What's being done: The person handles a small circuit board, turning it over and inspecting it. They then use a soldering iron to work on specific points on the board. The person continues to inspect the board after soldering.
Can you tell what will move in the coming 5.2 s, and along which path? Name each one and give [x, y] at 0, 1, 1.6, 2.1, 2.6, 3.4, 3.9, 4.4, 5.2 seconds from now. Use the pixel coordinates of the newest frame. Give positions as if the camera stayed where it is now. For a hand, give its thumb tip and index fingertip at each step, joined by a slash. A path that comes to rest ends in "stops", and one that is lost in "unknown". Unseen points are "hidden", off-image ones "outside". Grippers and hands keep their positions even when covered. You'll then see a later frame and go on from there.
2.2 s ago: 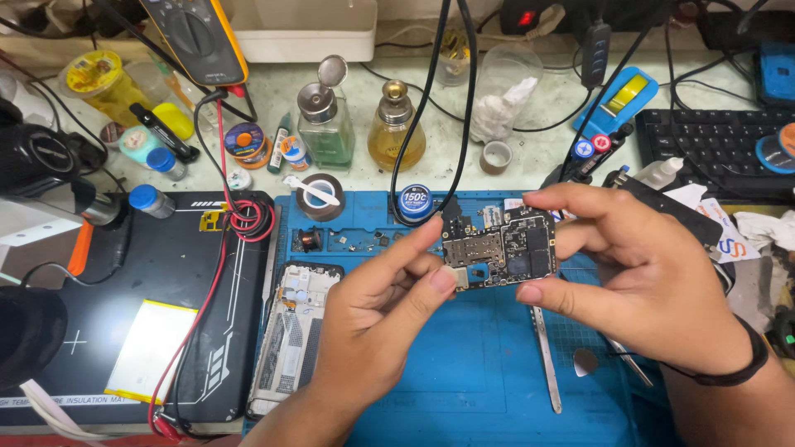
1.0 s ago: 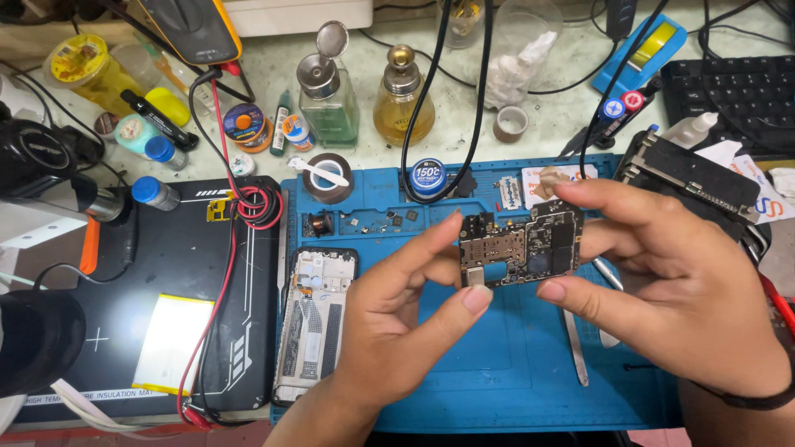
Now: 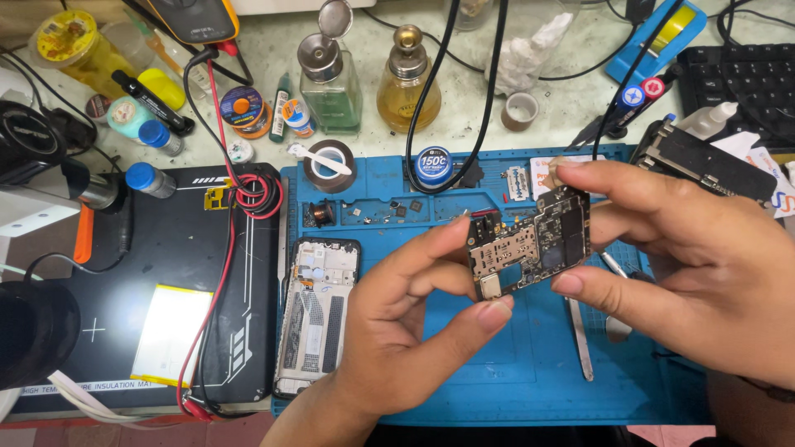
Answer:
small black phone circuit board: [529, 245] [538, 249] [552, 259] [553, 261] [534, 262] [549, 250] [546, 248] [554, 262] [546, 256]
left hand: [496, 317]/[459, 228] [493, 310]/[467, 211] [497, 308]/[475, 213] [499, 316]/[481, 219] [501, 321]/[467, 224] [505, 314]/[478, 229] [503, 315]/[476, 230] [505, 323]/[487, 254] [513, 326]/[480, 241]
right hand: [572, 283]/[568, 164] [574, 303]/[584, 182] [589, 329]/[604, 195] [588, 326]/[602, 201] [575, 317]/[562, 213] [586, 301]/[598, 191] [585, 304]/[592, 188] [591, 304]/[615, 205] [578, 305]/[586, 190]

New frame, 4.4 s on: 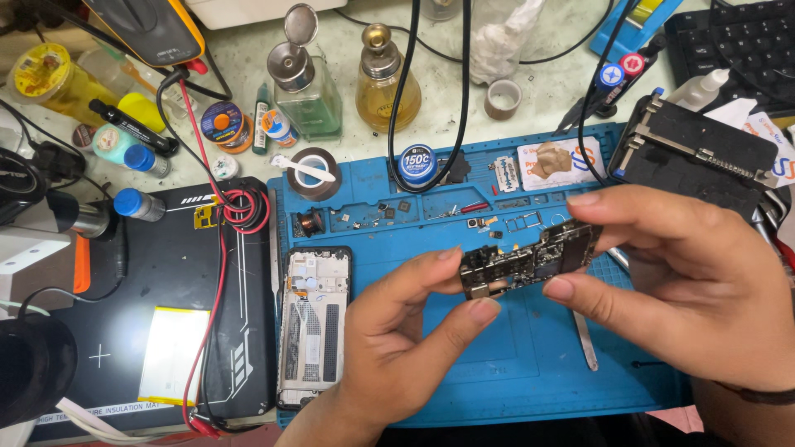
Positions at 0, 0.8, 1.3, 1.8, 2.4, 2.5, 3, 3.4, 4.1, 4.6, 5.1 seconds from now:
small black phone circuit board: [528, 260] [519, 253] [519, 254] [521, 253] [523, 254] [523, 254] [520, 253] [521, 249] [495, 274] [495, 263] [495, 263]
left hand: [485, 322]/[459, 256] [491, 325]/[451, 242] [492, 325]/[449, 239] [488, 321]/[447, 239] [489, 320]/[451, 234] [488, 318]/[450, 233] [489, 319]/[450, 228] [488, 309]/[448, 219] [451, 287]/[503, 251] [415, 266]/[472, 235] [422, 271]/[457, 226]
right hand: [569, 299]/[584, 198] [556, 301]/[555, 184] [556, 302]/[554, 186] [559, 305]/[558, 187] [559, 305]/[564, 189] [559, 303]/[560, 190] [564, 303]/[556, 187] [561, 301]/[560, 191] [492, 310]/[507, 217] [493, 306]/[514, 221] [495, 311]/[509, 228]

